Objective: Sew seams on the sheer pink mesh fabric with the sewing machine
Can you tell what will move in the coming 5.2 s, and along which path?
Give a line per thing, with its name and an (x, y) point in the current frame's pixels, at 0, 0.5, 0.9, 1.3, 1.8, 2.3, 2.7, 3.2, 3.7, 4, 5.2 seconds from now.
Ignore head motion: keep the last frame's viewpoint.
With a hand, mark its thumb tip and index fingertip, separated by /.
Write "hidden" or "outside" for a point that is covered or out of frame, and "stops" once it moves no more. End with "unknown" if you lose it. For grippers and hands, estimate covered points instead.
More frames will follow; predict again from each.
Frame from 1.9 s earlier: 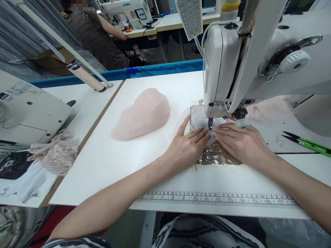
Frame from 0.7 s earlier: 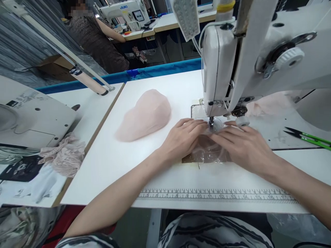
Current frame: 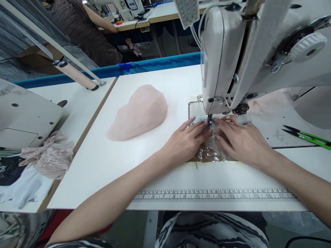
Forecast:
sheer pink mesh fabric piece: (209, 139) (211, 140) (211, 139) (211, 139) (212, 140) (211, 139) (211, 139) (211, 138) (208, 127) (206, 124) (211, 166)
left hand: (201, 139)/(212, 131) (202, 141)/(212, 132) (203, 141)/(212, 131) (207, 140)/(211, 133) (205, 143)/(210, 135) (206, 139)/(210, 130) (209, 144)/(211, 134) (208, 142)/(209, 131) (209, 135)/(208, 120) (211, 137)/(206, 118) (206, 162)/(200, 146)
right hand: (221, 134)/(215, 121) (221, 133)/(215, 119) (222, 134)/(217, 120) (225, 144)/(215, 135) (221, 144)/(216, 144) (220, 141)/(214, 140) (221, 141)/(214, 139) (217, 146)/(213, 138) (216, 138)/(212, 131) (219, 134)/(215, 125) (229, 146)/(221, 148)

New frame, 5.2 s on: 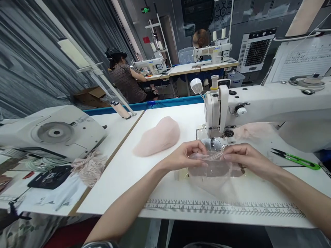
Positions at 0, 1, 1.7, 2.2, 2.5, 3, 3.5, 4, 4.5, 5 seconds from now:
sheer pink mesh fabric piece: (213, 172) (222, 170) (217, 172) (215, 171) (211, 170) (210, 168) (210, 167) (209, 167) (209, 174) (208, 171)
left hand: (209, 167)/(205, 157) (227, 189)/(233, 189) (220, 166)/(215, 154) (214, 162)/(213, 153) (211, 159)/(210, 151) (211, 159)/(210, 150) (209, 158)/(208, 146) (203, 151)/(206, 143) (215, 164)/(214, 155) (213, 158)/(212, 163)
right hand: (224, 157)/(221, 161) (224, 157)/(214, 153) (225, 157)/(214, 150) (225, 155)/(215, 150) (221, 160)/(216, 152) (221, 159)/(216, 151) (220, 159)/(216, 150) (218, 161)/(215, 154) (214, 166)/(210, 154) (216, 164)/(212, 151)

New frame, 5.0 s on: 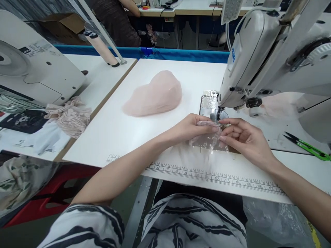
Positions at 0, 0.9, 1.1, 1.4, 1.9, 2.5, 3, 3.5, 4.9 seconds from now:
sheer pink mesh fabric piece: (209, 143) (208, 143) (206, 142) (205, 139) (202, 141) (204, 155) (207, 161) (205, 167) (208, 175)
green thread snips: (307, 147) (307, 147) (307, 147) (307, 147) (307, 147) (307, 147) (307, 147) (294, 140) (243, 161)
left hand: (221, 131)/(216, 136) (219, 118)/(218, 133) (214, 111)/(217, 123) (206, 106)/(211, 115) (205, 108)/(209, 116) (218, 128)/(220, 132) (220, 135)/(221, 135) (218, 144)/(217, 150) (220, 152)/(220, 156)
right hand: (222, 138)/(219, 123) (221, 137)/(219, 126) (217, 146)/(214, 136) (217, 148)/(213, 138) (218, 150)/(213, 137) (222, 137)/(221, 135) (223, 138)/(223, 138) (289, 138)/(283, 129) (239, 166)/(234, 144)

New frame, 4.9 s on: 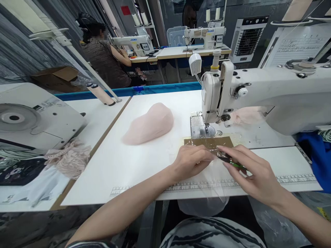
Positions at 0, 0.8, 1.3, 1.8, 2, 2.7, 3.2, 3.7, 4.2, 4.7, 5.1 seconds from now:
green thread snips: (232, 162) (229, 163) (230, 163) (228, 163) (228, 163) (228, 163) (234, 153) (235, 157) (238, 159) (232, 152) (225, 156)
left hand: (212, 158)/(213, 161) (211, 157)/(212, 160) (210, 157)/(212, 160) (210, 157)/(213, 160) (210, 157)/(212, 160) (210, 157)/(213, 161) (211, 158)/(212, 162) (210, 158)/(212, 162) (212, 158)/(214, 158) (219, 159)/(219, 160) (217, 169)/(217, 172)
right hand: (228, 166)/(218, 149) (226, 166)/(214, 151) (229, 165)/(217, 149) (227, 165)/(216, 151) (227, 165)/(215, 150) (226, 165)/(214, 150) (229, 157)/(222, 142) (220, 155)/(221, 160) (226, 158)/(225, 160) (223, 151)/(223, 154) (217, 154)/(221, 159)

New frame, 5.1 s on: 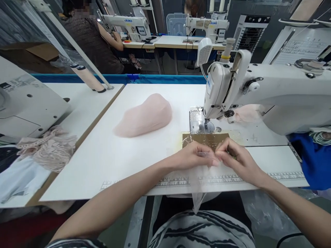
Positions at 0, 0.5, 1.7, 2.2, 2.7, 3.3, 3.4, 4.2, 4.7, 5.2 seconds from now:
green thread snips: (231, 152) (242, 153) (238, 148) (229, 151) (238, 151) (229, 153) (229, 152) (228, 153) (235, 155) (230, 151)
left hand: (219, 165)/(218, 168) (219, 155)/(218, 153) (219, 154)/(215, 150) (217, 147)/(218, 153) (219, 155)/(217, 154) (218, 152)/(217, 154) (218, 151)/(217, 154) (218, 151)/(216, 156) (216, 150)/(214, 154) (215, 148)/(213, 152)
right hand: (219, 150)/(222, 155) (223, 155)/(219, 150) (225, 152)/(221, 138) (225, 154)/(218, 141) (223, 150)/(218, 145) (226, 156)/(218, 143) (226, 156)/(217, 142) (224, 157)/(216, 144) (217, 155)/(217, 152) (214, 153)/(215, 153)

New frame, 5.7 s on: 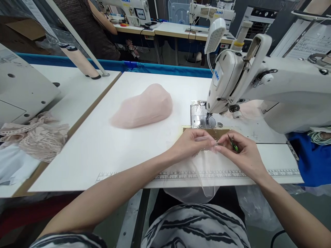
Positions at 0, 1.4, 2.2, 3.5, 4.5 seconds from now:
green thread snips: (234, 144) (240, 141) (251, 151) (250, 157) (258, 143)
left hand: (218, 140)/(215, 146) (222, 156)/(218, 158) (219, 163)/(219, 156) (221, 157)/(207, 162) (222, 153)/(211, 160)
right hand: (216, 146)/(221, 146) (228, 135)/(229, 137) (238, 153)/(235, 154) (233, 161)/(231, 166) (237, 141)/(248, 151)

